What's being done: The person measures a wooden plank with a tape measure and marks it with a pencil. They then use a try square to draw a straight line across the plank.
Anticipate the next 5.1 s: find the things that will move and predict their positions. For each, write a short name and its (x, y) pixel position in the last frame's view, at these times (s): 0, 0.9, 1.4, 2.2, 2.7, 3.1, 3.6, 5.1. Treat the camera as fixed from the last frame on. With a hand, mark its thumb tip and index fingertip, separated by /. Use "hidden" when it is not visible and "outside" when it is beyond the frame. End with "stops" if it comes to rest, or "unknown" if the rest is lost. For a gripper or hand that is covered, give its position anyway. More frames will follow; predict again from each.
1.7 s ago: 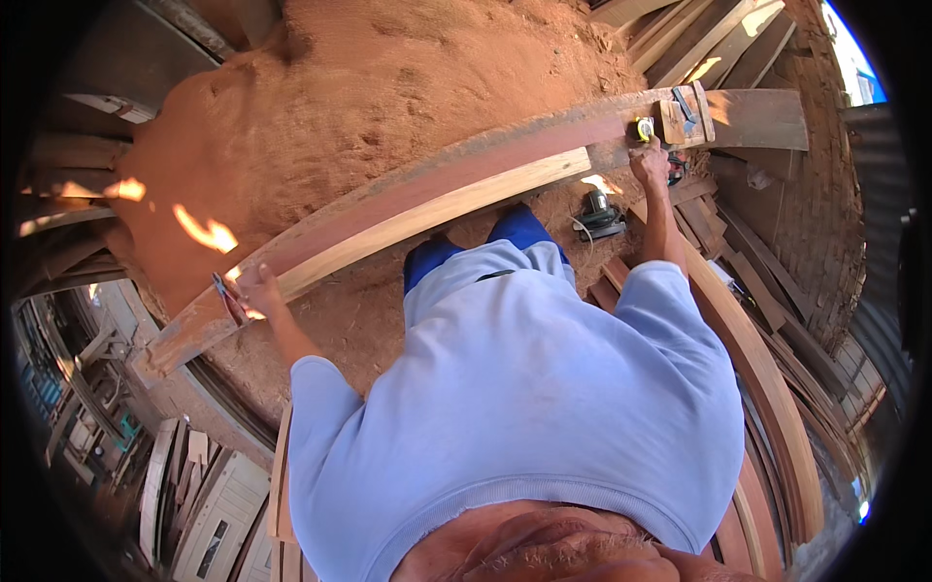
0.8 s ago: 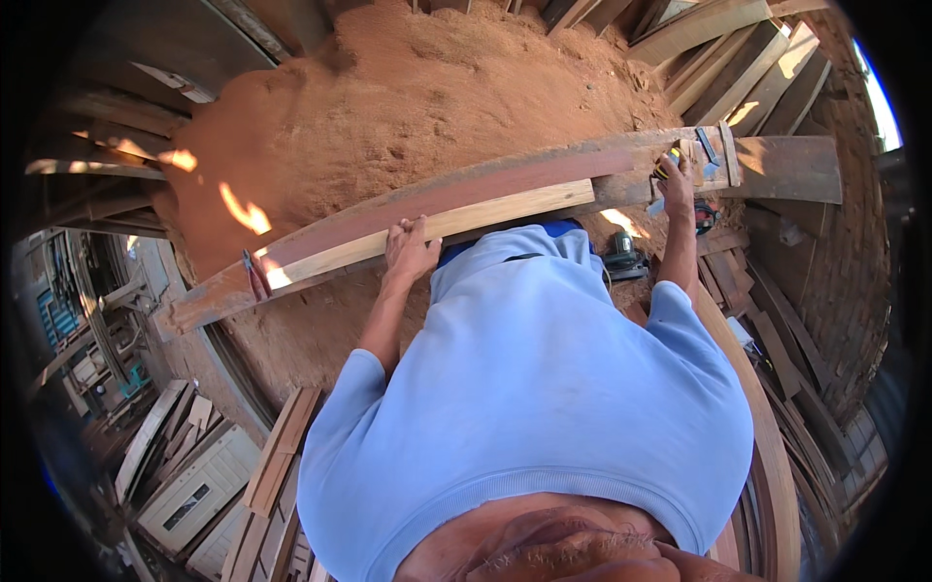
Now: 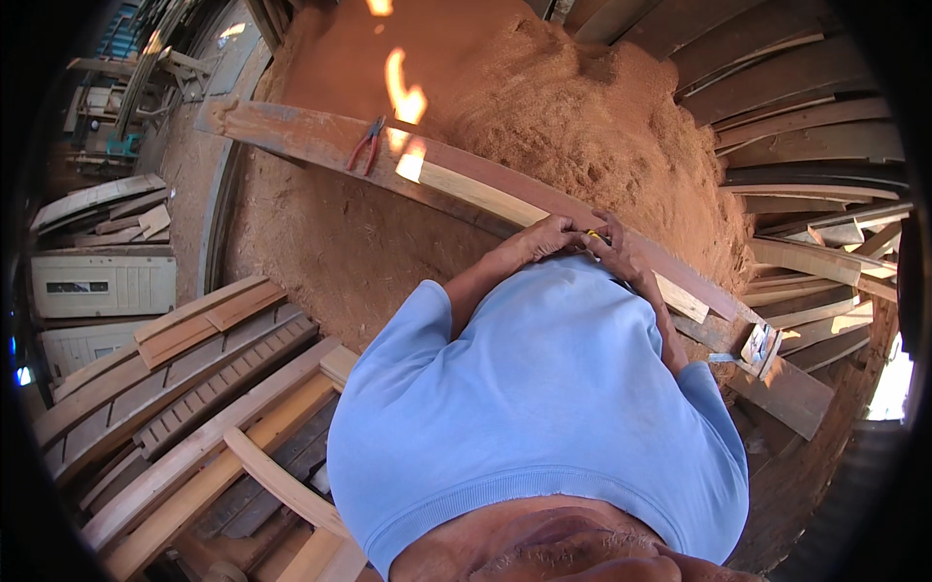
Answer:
yellow and black tape measure: (593, 236) (609, 244) (615, 245) (613, 244) (598, 232) (591, 231) (591, 231) (709, 316)
left hand: (587, 240)/(584, 237) (500, 201)/(481, 173) (513, 232)/(506, 198) (511, 231)/(507, 198) (511, 232)/(507, 200) (516, 225)/(510, 191) (514, 225)/(509, 193) (477, 192)/(471, 186)
right hand: (586, 241)/(598, 214) (611, 255)/(611, 242) (609, 249)/(610, 239) (609, 249)/(610, 239) (593, 239)/(594, 231) (585, 235)/(586, 226) (585, 235)/(587, 226) (704, 320)/(707, 305)

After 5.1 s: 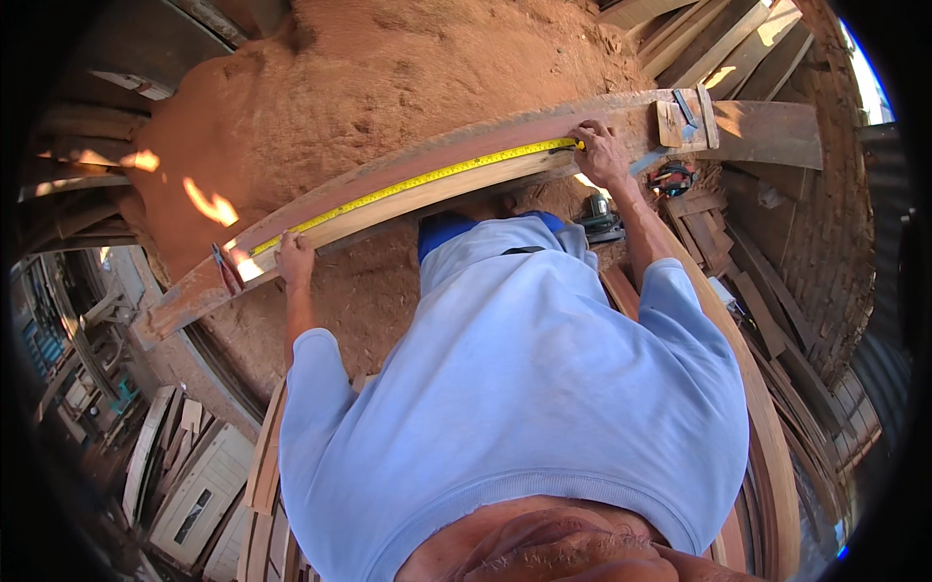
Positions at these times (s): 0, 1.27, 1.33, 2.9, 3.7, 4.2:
yellow and black tape measure: (581, 144) (568, 146) (569, 146) (614, 136) stops
left hand: (301, 236)/(296, 233) (496, 173)/(492, 176) (517, 168)/(513, 172) (519, 162)/(512, 169) stops
right hand: (580, 150)/(572, 133) (565, 147)/(570, 134) (565, 146)/(570, 133) (612, 137)/(614, 135) stops

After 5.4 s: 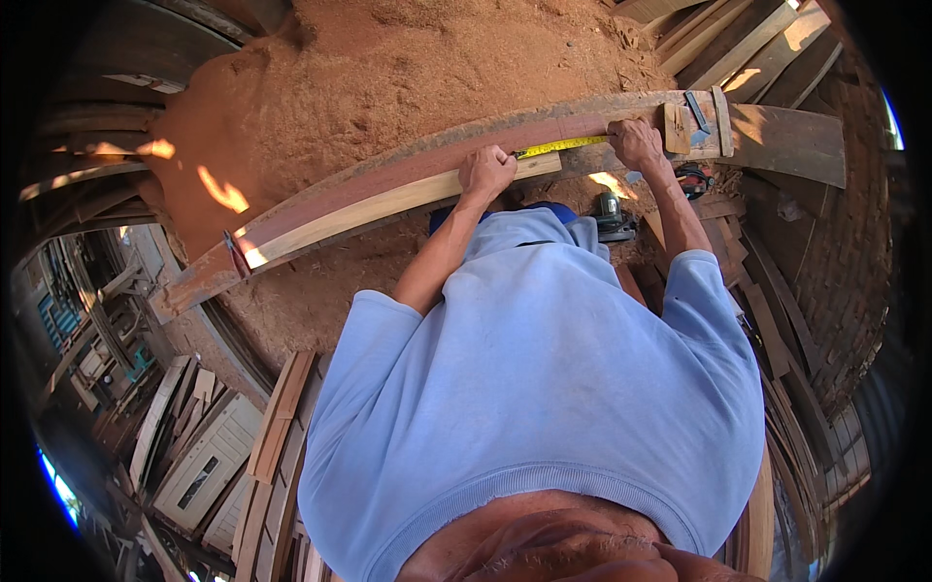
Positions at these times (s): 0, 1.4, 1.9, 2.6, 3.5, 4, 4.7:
yellow and black tape measure: (613, 137) (580, 138) (543, 138) (414, 190) (385, 186) (409, 196) (417, 190)
left hand: (511, 160)/(504, 165) (521, 153)/(515, 154) (419, 158)/(420, 156) (285, 239)/(264, 248) (396, 195)/(396, 170) (420, 208)/(415, 178) (424, 196)/(421, 173)
right hand: (612, 139)/(616, 138) (559, 126)/(565, 133) (522, 135)/(528, 134) (389, 179)/(396, 183) (474, 140)/(468, 143) (662, 154)/(663, 156) (691, 137)/(695, 141)

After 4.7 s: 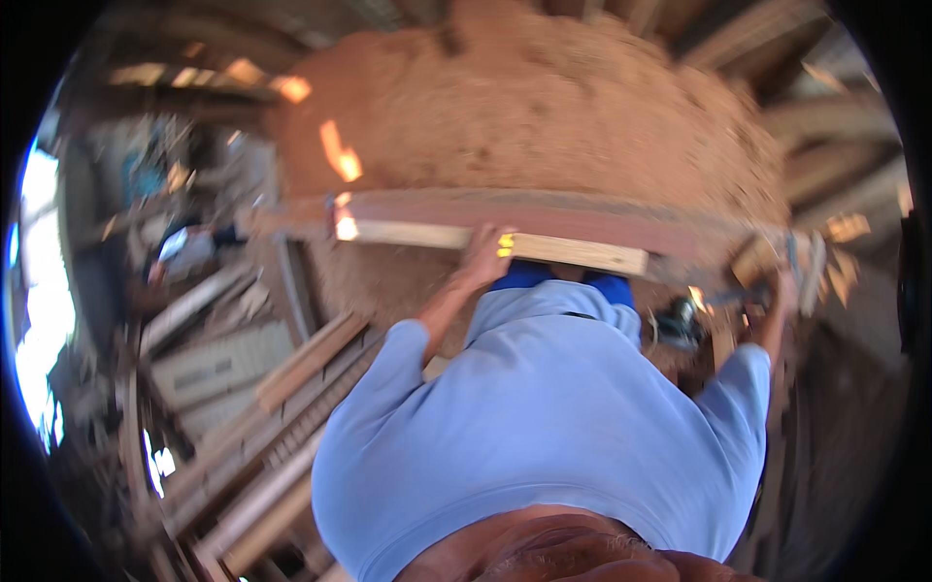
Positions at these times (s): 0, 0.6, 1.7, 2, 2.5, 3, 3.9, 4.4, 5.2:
yellow and black tape measure: (505, 244) (514, 245) (501, 208) (465, 223) (413, 237) (409, 238) (444, 219) (449, 219) (453, 223)
dark pencil: (787, 230) (789, 217) (521, 202) (477, 214) (415, 228) (428, 229) (465, 211) (471, 212) (477, 214)
left hand: (510, 252)/(513, 230) (514, 254)/(518, 232) (503, 202)/(513, 199) (453, 213)/(469, 216) (406, 234)/(413, 234) (358, 234)/(359, 235) (354, 219)/(357, 218) stops
right hand: (775, 268)/(777, 272) (780, 217)/(783, 222) (503, 225)/(506, 198) (457, 231)/(470, 215) (400, 244)/(415, 231) (417, 242)/(425, 229) (451, 220)/(464, 209) (456, 220)/(469, 209) (462, 223)/(475, 211)

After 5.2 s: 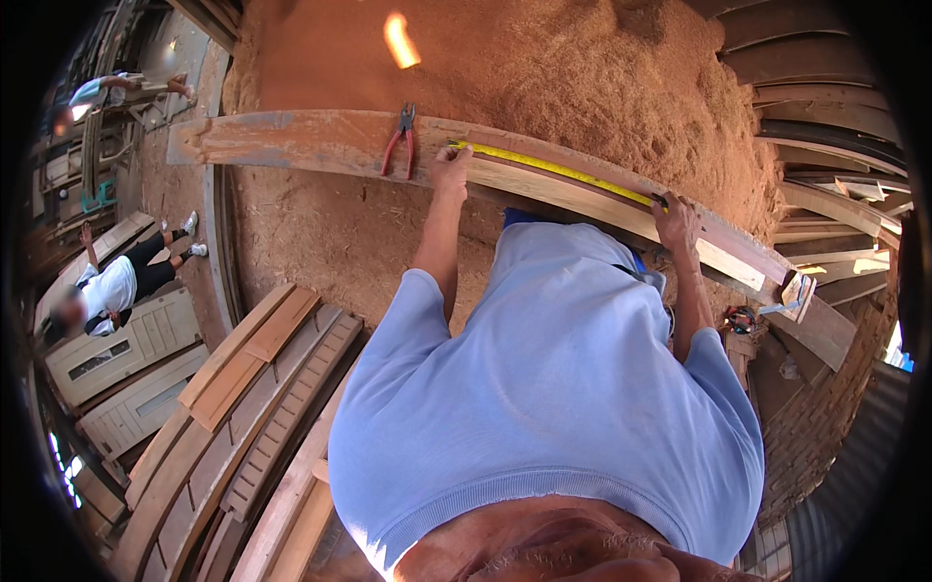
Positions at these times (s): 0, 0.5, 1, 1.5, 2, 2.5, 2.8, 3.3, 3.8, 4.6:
left hand: (468, 145)/(463, 152) (477, 151)/(471, 138) (487, 150)/(485, 146) (487, 155)/(486, 154) (493, 157)/(489, 155) (495, 153)/(493, 152) (494, 153)/(492, 151) (488, 149)/(488, 146) stops

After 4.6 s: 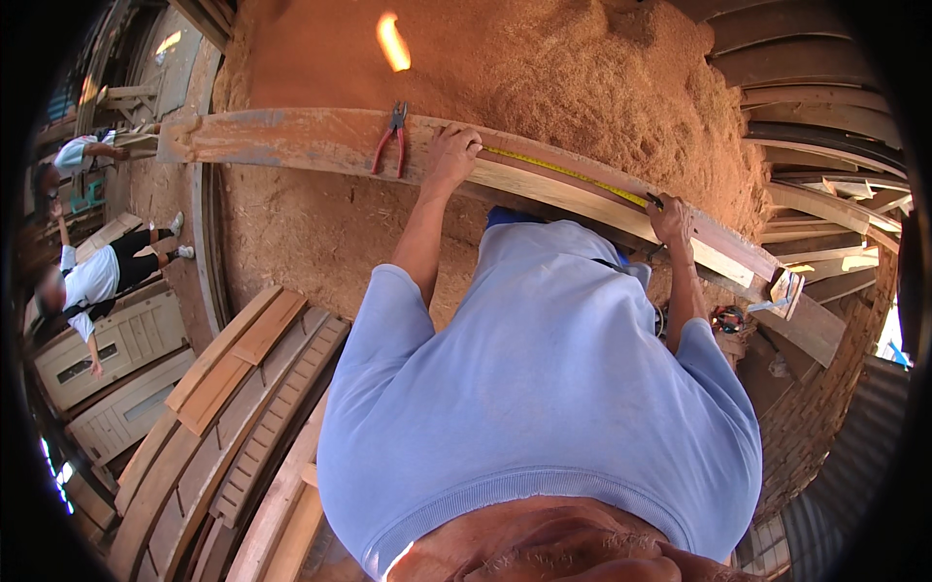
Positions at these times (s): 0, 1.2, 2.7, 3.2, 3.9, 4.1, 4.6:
yellow and black tape measure: (655, 205) (654, 210) (697, 221) stops
dark pencil: (655, 201) (653, 205) (693, 217) stops
right hand: (649, 204)/(658, 198) (648, 209)/(658, 202) (687, 221)/(695, 218) stops

